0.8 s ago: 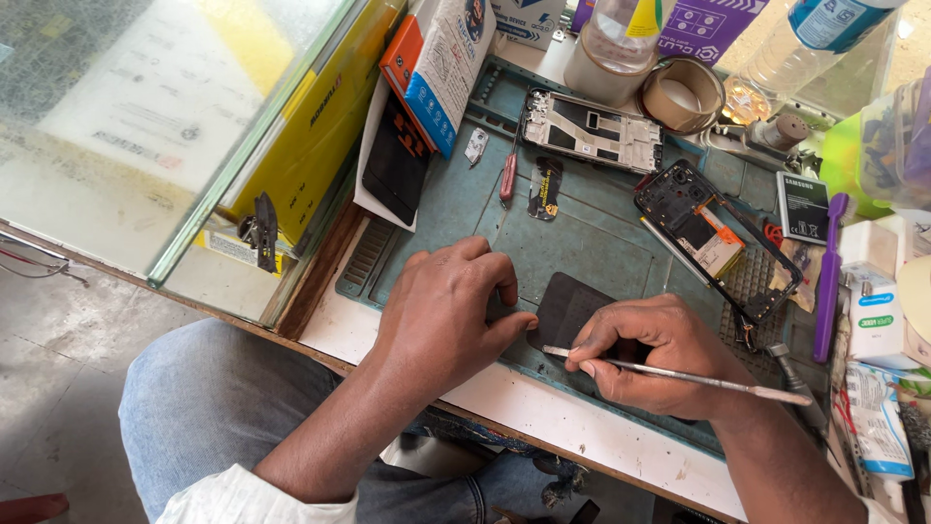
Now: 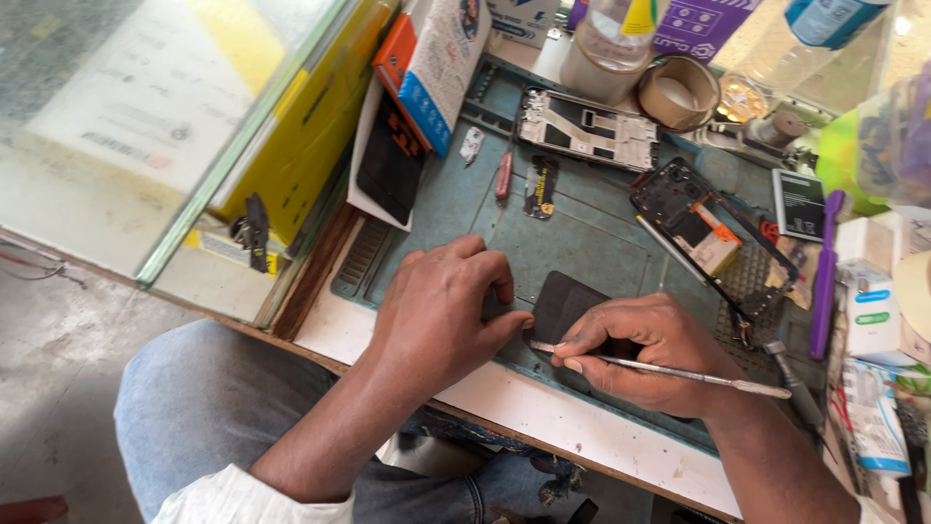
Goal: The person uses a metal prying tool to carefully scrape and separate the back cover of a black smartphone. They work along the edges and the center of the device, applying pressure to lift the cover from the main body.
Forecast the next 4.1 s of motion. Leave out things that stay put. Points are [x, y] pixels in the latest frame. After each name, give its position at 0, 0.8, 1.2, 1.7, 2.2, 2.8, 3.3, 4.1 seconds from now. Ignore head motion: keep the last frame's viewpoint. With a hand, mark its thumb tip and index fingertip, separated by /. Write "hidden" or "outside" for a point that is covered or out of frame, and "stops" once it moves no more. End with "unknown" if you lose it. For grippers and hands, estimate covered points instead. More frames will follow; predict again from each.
left hand: [522, 326]/[494, 304] [523, 325]/[495, 305] [524, 328]/[495, 308] [526, 327]/[496, 312] [527, 327]/[498, 309] [525, 330]/[496, 312] [529, 327]/[499, 311] [548, 338]/[526, 336]

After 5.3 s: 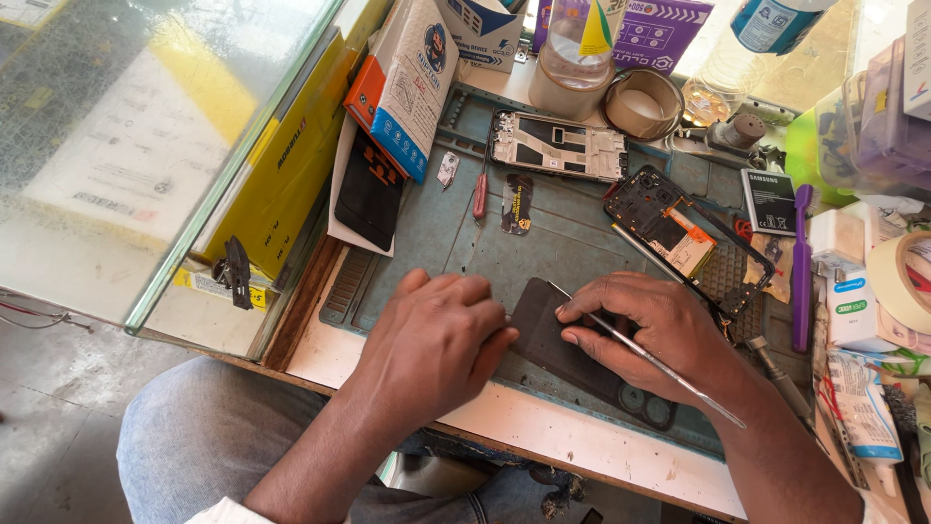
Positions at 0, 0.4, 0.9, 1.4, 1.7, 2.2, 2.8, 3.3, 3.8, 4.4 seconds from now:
metal prying tool: [647, 354] [648, 353] [643, 346] [618, 364] [617, 366] [656, 328] [681, 345] [744, 345] [730, 340] [736, 354]
black smartphone back cover: [594, 355] [594, 355] [594, 355] [594, 355] [594, 355] [594, 355] [594, 355] [594, 355] [608, 353] [608, 316]
left hand: [506, 334]/[492, 336] [509, 336]/[483, 337] [514, 350]/[499, 315] [517, 353]/[489, 316] [517, 350]/[492, 312] [517, 353]/[491, 316] [516, 349]/[523, 303] [518, 350]/[527, 299] [546, 371]/[533, 286] [583, 307]/[556, 304]
right hand: [570, 341]/[570, 318] [573, 335]/[569, 316] [573, 316]/[562, 297] [552, 333]/[535, 317] [549, 341]/[529, 322] [591, 287]/[578, 271] [616, 321]/[596, 310] [653, 300]/[639, 303] [641, 301]/[632, 300] [636, 308]/[643, 303]

